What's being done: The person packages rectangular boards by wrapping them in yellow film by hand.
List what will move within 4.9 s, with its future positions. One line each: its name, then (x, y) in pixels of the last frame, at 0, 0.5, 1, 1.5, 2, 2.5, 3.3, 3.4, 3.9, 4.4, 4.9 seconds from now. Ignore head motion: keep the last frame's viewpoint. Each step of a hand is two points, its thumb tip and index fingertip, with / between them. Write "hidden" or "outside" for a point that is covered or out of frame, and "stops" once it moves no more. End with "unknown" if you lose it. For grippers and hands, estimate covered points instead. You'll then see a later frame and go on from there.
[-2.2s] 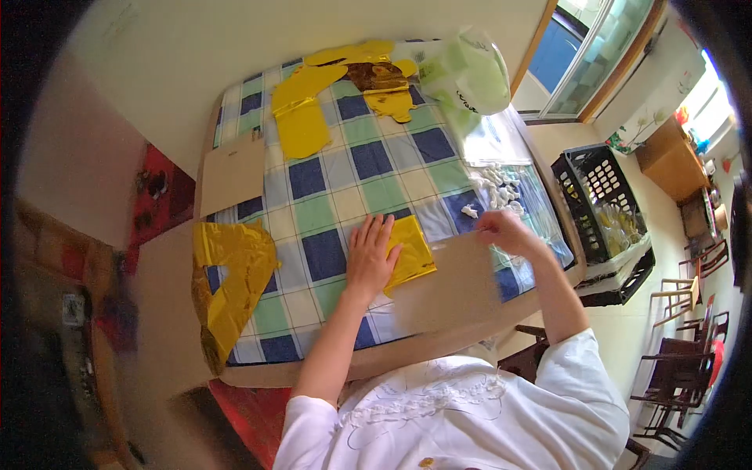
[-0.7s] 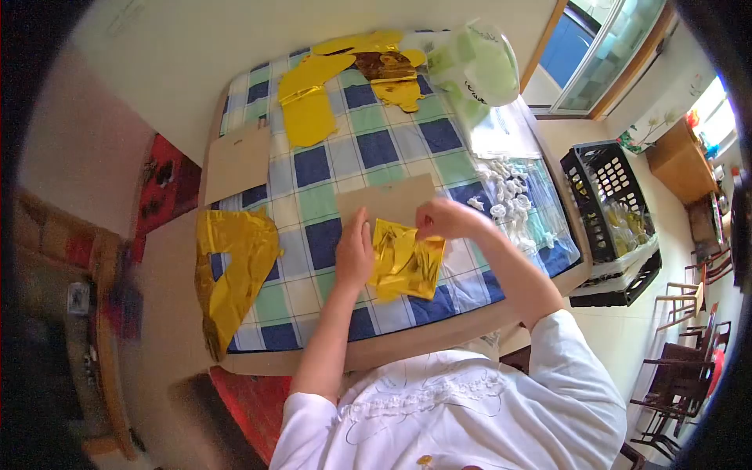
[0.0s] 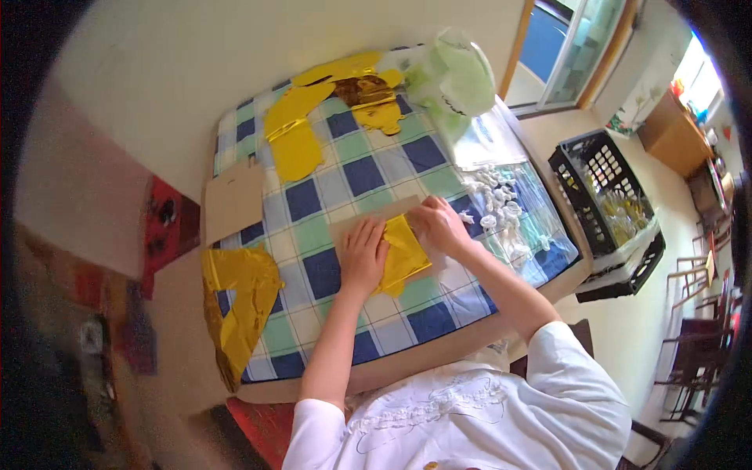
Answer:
folded gold foil sheet: (397, 254) (399, 256) (400, 256) (379, 229) (383, 234) stops
left hand: (385, 243)/(381, 219) (383, 241)/(379, 219) (380, 240)/(376, 219) (356, 227)/(330, 211) (365, 238)/(370, 216) (366, 237)/(363, 214) (366, 238)/(363, 212) (366, 239)/(364, 212) (366, 242)/(371, 218) (363, 234)/(349, 221) (362, 239)/(349, 238)
right hand: (415, 225)/(411, 213) (419, 222)/(415, 215) (424, 242)/(412, 224) (390, 200)/(392, 196) (421, 227)/(415, 220) (418, 222)/(409, 216) (401, 216)/(408, 226) (402, 219)/(412, 228) (407, 225)/(416, 211) (409, 222)/(411, 209) (407, 224)/(409, 209)

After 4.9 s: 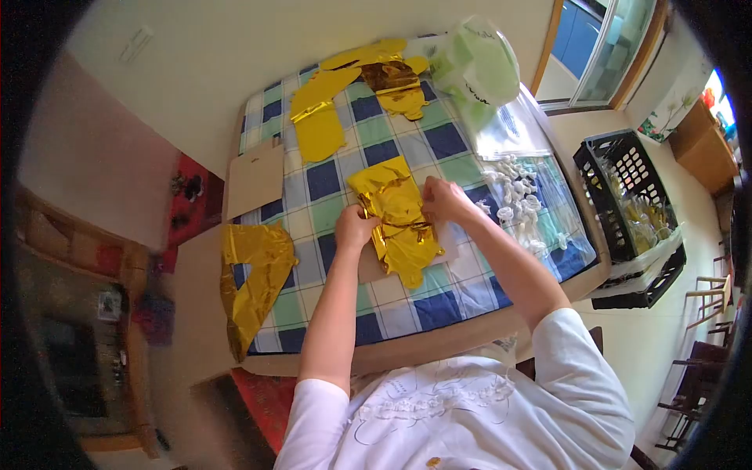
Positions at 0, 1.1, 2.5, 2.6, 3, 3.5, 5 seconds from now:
left hand: (377, 221)/(365, 220) (360, 209)/(362, 206) (365, 221)/(363, 207) (366, 218)/(363, 208) (377, 208)/(366, 216) (363, 218)/(369, 205) (369, 222)/(366, 212)
right hand: (424, 209)/(427, 195) (415, 212)/(386, 223) stops

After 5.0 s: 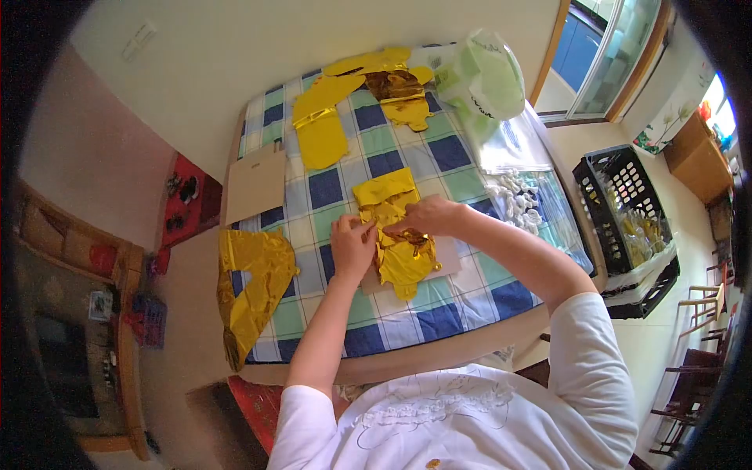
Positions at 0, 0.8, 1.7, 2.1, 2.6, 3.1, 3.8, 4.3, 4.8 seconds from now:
folded gold foil sheet: (396, 231) (396, 231) (395, 228) (396, 227) (393, 228) (350, 228) (378, 232) (364, 214) (363, 213)
brown cardboard board: (408, 249) (408, 249) (408, 249) (408, 249) (406, 247) (400, 252) (464, 247) (400, 272) (396, 272)
left hand: (372, 233)/(370, 223) (373, 221)/(360, 217) (375, 222)/(363, 222) (372, 221)/(363, 222) (369, 222)/(363, 218) (326, 225)/(320, 221) (353, 225)/(347, 218) (349, 229)/(346, 222) (350, 230)/(346, 220)
right hand: (414, 228)/(388, 236) (416, 226)/(388, 236) (435, 209)/(428, 187) (423, 214)/(430, 201) (427, 214)/(430, 208) (450, 200)/(456, 182) (512, 159)/(508, 158) (425, 222)/(422, 213) (392, 274)/(382, 249)

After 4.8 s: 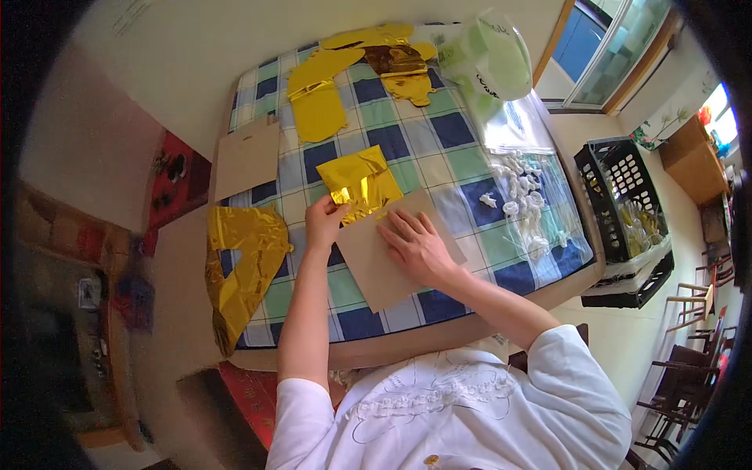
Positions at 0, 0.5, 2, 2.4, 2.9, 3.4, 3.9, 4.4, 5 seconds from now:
folded gold foil sheet: (362, 188) (386, 219) (390, 246) (400, 239) (404, 243) (393, 245) (387, 249) (398, 251) (409, 271)
brown cardboard board: (398, 250) (400, 255) (399, 262) (399, 262) (401, 262) (402, 263) (394, 261) (402, 264) (409, 287)
left hand: (347, 206)/(343, 196) (351, 230)/(353, 221) (363, 230)/(359, 217) (384, 203)/(378, 202) (406, 216)/(398, 207) (344, 227)/(334, 223) (338, 225)/(332, 227) (372, 236)/(361, 213) (361, 254)/(357, 249)
right hand: (392, 252)/(383, 227) (406, 246)/(392, 223) (389, 243)/(374, 220) (418, 209)/(410, 189) (425, 203)/(424, 190) (409, 208)/(404, 197) (373, 221)/(374, 215) (386, 215)/(387, 209) (403, 239)/(410, 237)

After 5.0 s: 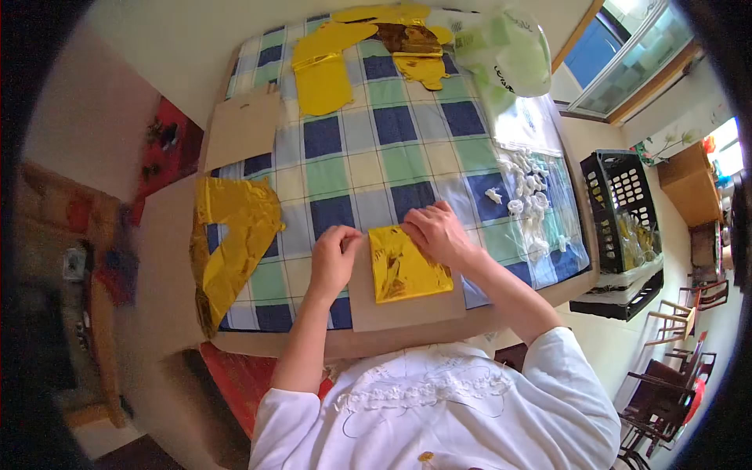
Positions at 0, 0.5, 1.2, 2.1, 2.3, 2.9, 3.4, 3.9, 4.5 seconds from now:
folded gold foil sheet: (408, 262) (407, 250) (413, 257) (406, 249) (405, 247) (408, 242) (396, 245) (399, 242) (403, 243)
brown cardboard board: (407, 278) (402, 268) (407, 272) (403, 265) (403, 265) (403, 265) (399, 258) stops
left hand: (358, 240)/(355, 234) (410, 329)/(418, 312) (414, 333)/(420, 309) (380, 222)/(376, 215) (378, 224)/(371, 219) (390, 226)/(381, 201) (411, 309)/(404, 295) (394, 250)/(384, 225) (371, 235)/(353, 205)
right hand: (404, 228)/(412, 226) (404, 216)/(411, 212) (403, 226)/(416, 223) (395, 216)/(403, 211) (412, 205)/(413, 202) (421, 201)/(419, 200) (377, 209)/(377, 205) (384, 214)/(385, 208) (377, 210)/(383, 206)

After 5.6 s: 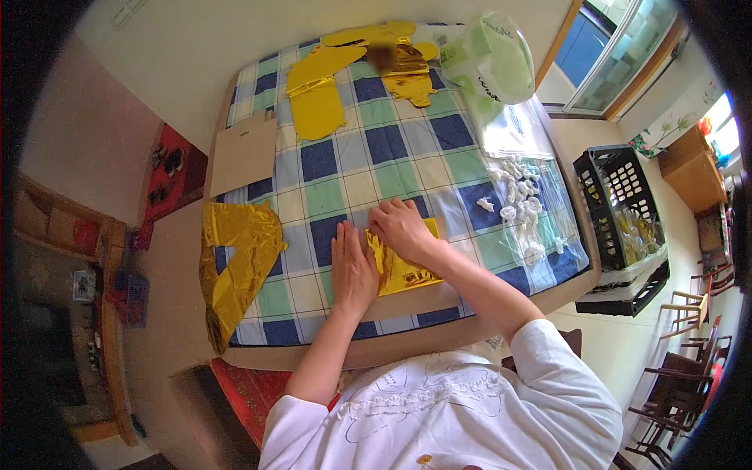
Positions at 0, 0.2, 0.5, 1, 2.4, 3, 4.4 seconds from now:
left hand: (367, 249)/(355, 225) (367, 248)/(355, 225) (368, 249)/(364, 226) (371, 250)/(359, 231) (350, 252)/(343, 251) (272, 242)/(262, 231) (335, 254)/(329, 230)

